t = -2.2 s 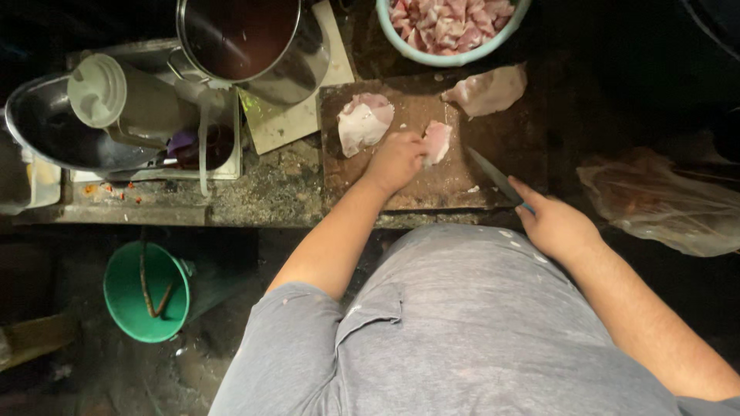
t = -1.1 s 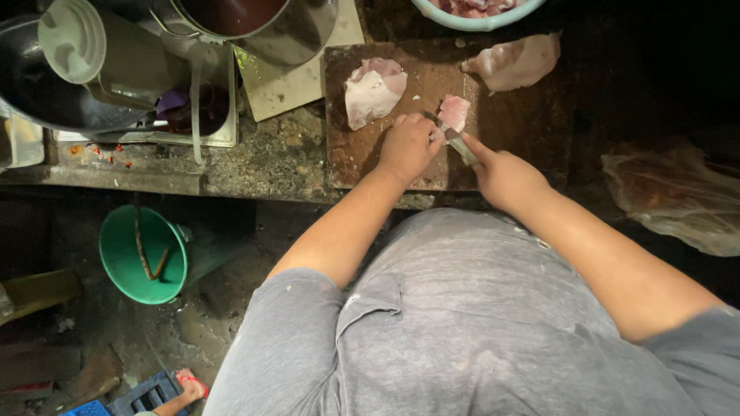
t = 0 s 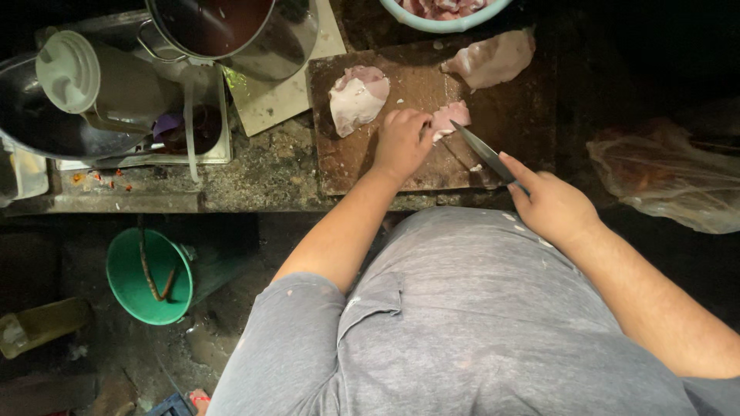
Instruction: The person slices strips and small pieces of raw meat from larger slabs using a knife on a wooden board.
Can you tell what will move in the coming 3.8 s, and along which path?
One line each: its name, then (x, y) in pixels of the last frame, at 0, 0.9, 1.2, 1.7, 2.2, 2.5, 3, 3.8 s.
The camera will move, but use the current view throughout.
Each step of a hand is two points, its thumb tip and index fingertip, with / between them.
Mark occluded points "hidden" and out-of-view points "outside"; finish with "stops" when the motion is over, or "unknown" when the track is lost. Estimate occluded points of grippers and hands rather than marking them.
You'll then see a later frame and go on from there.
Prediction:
blue-handled kitchen knife: (490, 157) (472, 144) (460, 138) (488, 167) (497, 170) (495, 170) (501, 166) (515, 166)
left hand: (434, 132)/(431, 115) (436, 134)/(431, 125) (437, 137)/(431, 128) (425, 127)/(421, 118) (419, 137)/(424, 112) (423, 131)/(432, 124) (436, 24)/outside (453, 121)/(443, 118)
right hand: (513, 191)/(504, 153) (499, 178)/(486, 143) (480, 161)/(465, 129) (512, 193)/(496, 157) (521, 201)/(507, 166) (523, 202)/(508, 167) (528, 198)/(515, 163) (535, 198)/(527, 163)

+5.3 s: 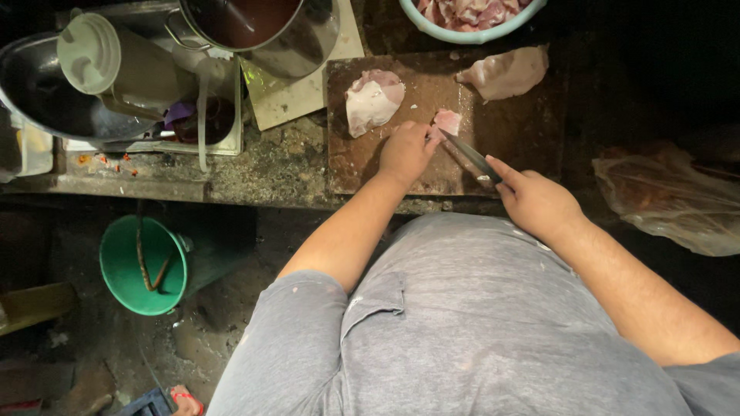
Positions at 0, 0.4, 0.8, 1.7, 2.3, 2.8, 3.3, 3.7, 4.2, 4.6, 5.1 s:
blue-handled kitchen knife: (478, 159) (466, 152) (458, 151) (501, 155) (488, 153) (478, 152) (512, 170) (487, 158) (478, 152) (475, 153) (516, 167)
small pink strip of raw meat: (446, 122) (448, 122) (449, 124) (458, 123) (460, 120) (458, 122) (462, 130) stops
left hand: (437, 139)/(430, 136) (438, 140)/(433, 138) (435, 137)/(430, 131) (449, 134)/(441, 125) (451, 134)/(444, 122) (443, 133)/(437, 125) (457, 140)/(465, 118) (449, 140)/(445, 135) (451, 142)/(446, 134) (447, 137)/(442, 131) (462, 131)/(458, 124)
right hand: (500, 190)/(489, 156) (487, 181)/(475, 147) (476, 172)/(463, 138) (521, 193)/(514, 156) (509, 184)/(499, 149) (500, 181)/(488, 146) (525, 199)/(528, 162) (511, 193)/(496, 154) (500, 186)/(487, 145) (503, 190)/(487, 150) (530, 196)/(524, 155)

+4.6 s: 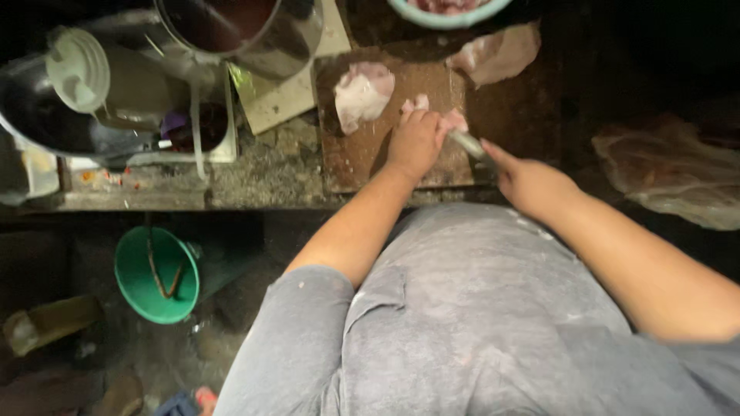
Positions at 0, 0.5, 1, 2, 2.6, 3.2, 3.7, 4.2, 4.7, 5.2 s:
blue-handled kitchen knife: (469, 144) (511, 156) (479, 148) (505, 172) (525, 168) (536, 169) (543, 170) (523, 156) stops
long pink slab of raw meat: (498, 54) (498, 54) (498, 54) (498, 54) (498, 54) (498, 54) (492, 63) (445, 106) (454, 104) (440, 123)
left hand: (441, 129)/(436, 125) (456, 122)/(451, 116) (449, 127)/(436, 129) (439, 120)/(412, 88) (443, 125)/(456, 119) outside (472, 78)/(476, 46) (446, 136)/(453, 106) (458, 130)/(466, 90) (443, 104)/(416, 98)
right hand: (500, 180)/(481, 141) (527, 185)/(519, 144) (502, 177)/(488, 138) (532, 199)/(513, 162) (546, 197)/(533, 159) (553, 194)/(554, 155) (558, 198)/(561, 165) (539, 185)/(545, 155) (532, 190)/(540, 168) (531, 189)/(536, 162)

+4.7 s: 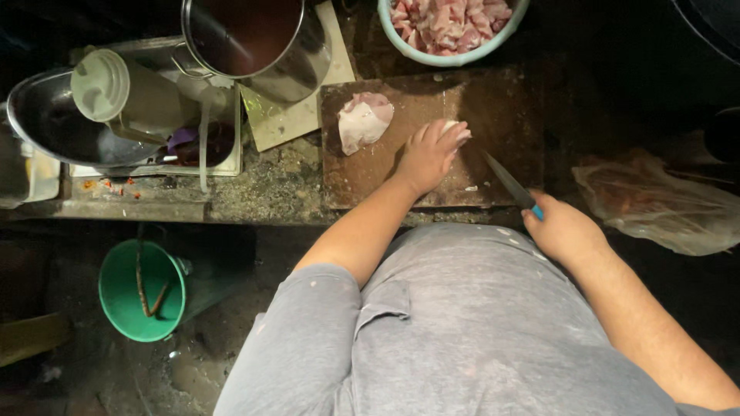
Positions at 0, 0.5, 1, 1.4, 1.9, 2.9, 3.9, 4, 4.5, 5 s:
blue-handled kitchen knife: (515, 187) (511, 183) (503, 188) (497, 174) (477, 183) (482, 183) (531, 198) (525, 195) (489, 184) (453, 173)
long pink slab of raw meat: (451, 134) (437, 152) (434, 157) (441, 161) (441, 171) (444, 173) (430, 169) stops
small meat trimming: hidden hidden hidden hidden hidden (469, 164) (459, 52) hidden hidden hidden
left hand: (454, 158)/(462, 122) (441, 134)/(415, 128) (437, 170)/(432, 129) (445, 173)/(440, 143) (445, 166)/(439, 157) (446, 169)/(441, 158) (478, 64)/(466, 61) (478, 46)/(463, 36) (436, 181)/(429, 158) (435, 176)/(420, 158)
right hand: (525, 215)/(532, 195) (524, 214)/(528, 189) (518, 212)/(524, 192) (517, 205)/(519, 190) (496, 206)/(494, 193) (502, 205)/(501, 192) (553, 217)/(555, 208) (547, 216)/(553, 206) (505, 202)/(513, 201) (473, 195)/(484, 200)

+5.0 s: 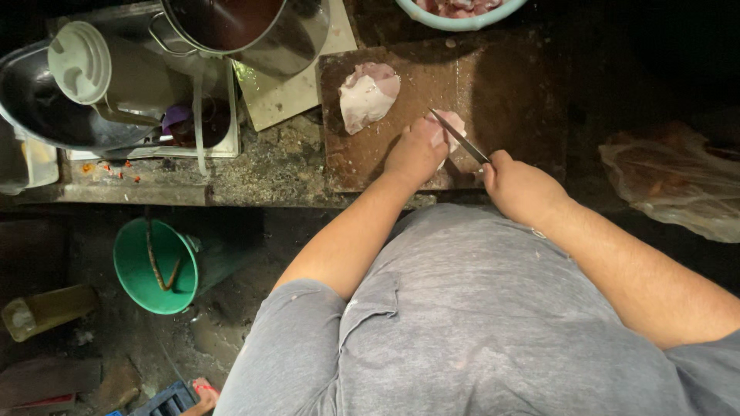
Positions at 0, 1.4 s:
blue-handled kitchen knife: (465, 142) (527, 169)
long pink slab of raw meat: (444, 133) (382, 124)
left hand: (445, 145)/(429, 125) (446, 131)/(463, 118)
right hand: (486, 167)/(499, 172) (545, 192)/(558, 191)

